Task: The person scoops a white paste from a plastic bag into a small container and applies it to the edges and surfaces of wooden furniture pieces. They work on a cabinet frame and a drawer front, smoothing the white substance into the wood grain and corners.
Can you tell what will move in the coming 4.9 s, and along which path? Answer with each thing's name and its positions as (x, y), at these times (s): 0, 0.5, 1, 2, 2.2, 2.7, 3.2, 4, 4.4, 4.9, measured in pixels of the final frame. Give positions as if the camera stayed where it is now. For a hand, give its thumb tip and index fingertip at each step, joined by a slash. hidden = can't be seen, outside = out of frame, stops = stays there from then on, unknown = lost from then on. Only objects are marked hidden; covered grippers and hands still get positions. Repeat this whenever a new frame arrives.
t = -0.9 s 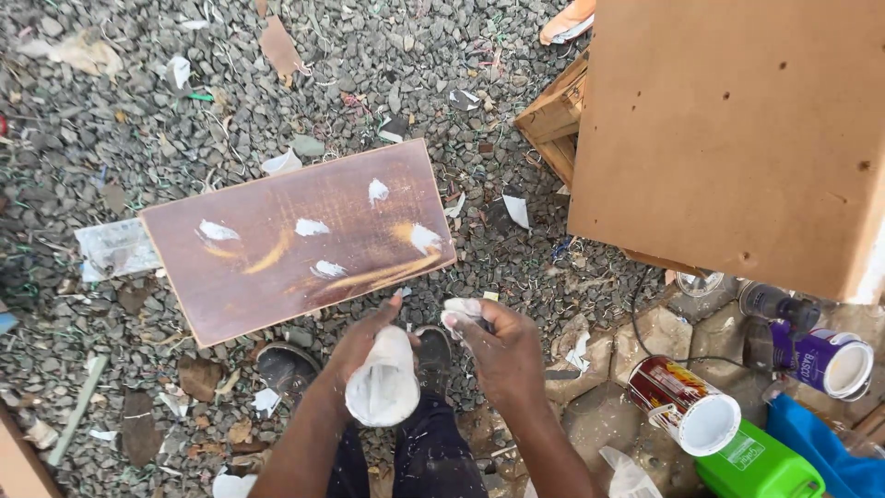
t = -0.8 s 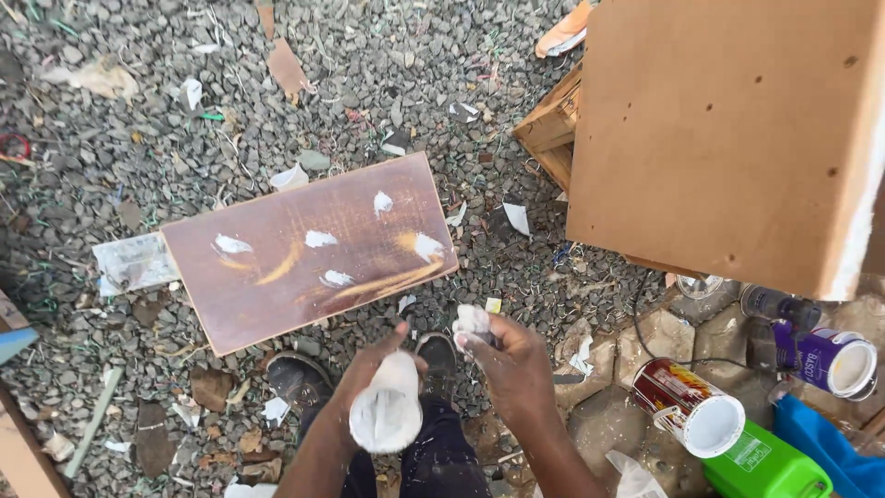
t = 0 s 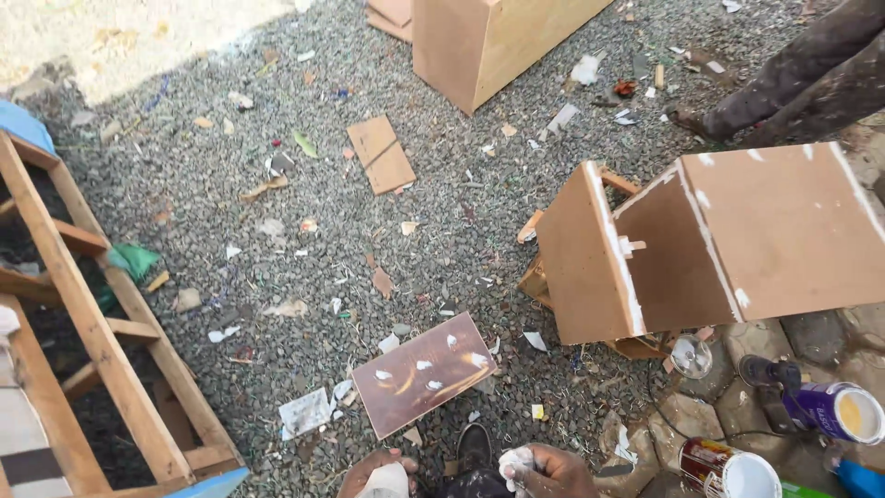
small plastic cup of white paste: (386, 484) (377, 413) (251, 293) (232, 156) (285, 137) (398, 47) (478, 13) (517, 165) (528, 180) (531, 169)
left hand: (393, 454)/(396, 454) (395, 360)/(412, 351) (263, 248)/(294, 281) (282, 115)/(300, 154) (332, 107)/(329, 130) (445, 30)/(439, 60) (525, 32)/(501, 43) (548, 171)/(552, 188) (549, 189)/(552, 204) (552, 184)/(550, 194)
right hand: (511, 461)/(507, 459) (516, 407)/(529, 426) (327, 295)/(352, 289) (317, 205)/(342, 217) (366, 181)/(368, 191) (469, 67)/(474, 89) (484, 36)/(488, 45) (537, 191)/(541, 199) (550, 202)/(553, 207) (550, 205)/(550, 211)

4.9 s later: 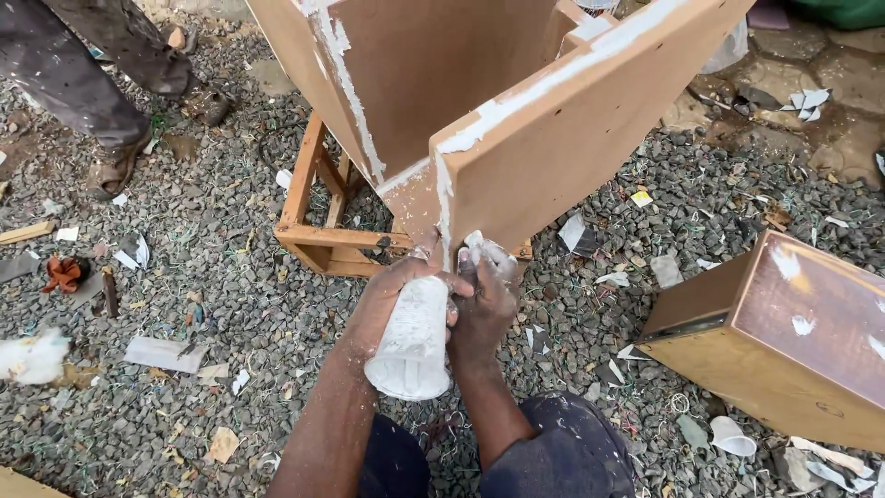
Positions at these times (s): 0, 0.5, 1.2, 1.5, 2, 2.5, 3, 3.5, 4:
small plastic cup of white paste: (412, 342) (393, 334) (415, 332) (432, 330) (463, 346) (472, 349) (449, 325) (450, 335) (444, 335)
left hand: (442, 271)/(456, 272) (437, 270)/(456, 268) (411, 282)/(423, 275) (423, 289)/(430, 292) (462, 314)/(466, 323) (471, 324)/(470, 327) (432, 287)/(439, 292) (435, 288)/(440, 262) (429, 291)/(438, 276)
right hand: (462, 267)/(475, 261) (440, 282)/(443, 274) (484, 285)/(488, 281) (474, 314)/(476, 301) (468, 341)/(464, 339) (479, 356)/(475, 358) (488, 260)/(484, 254) (471, 261)/(472, 246) (476, 276)/(478, 261)

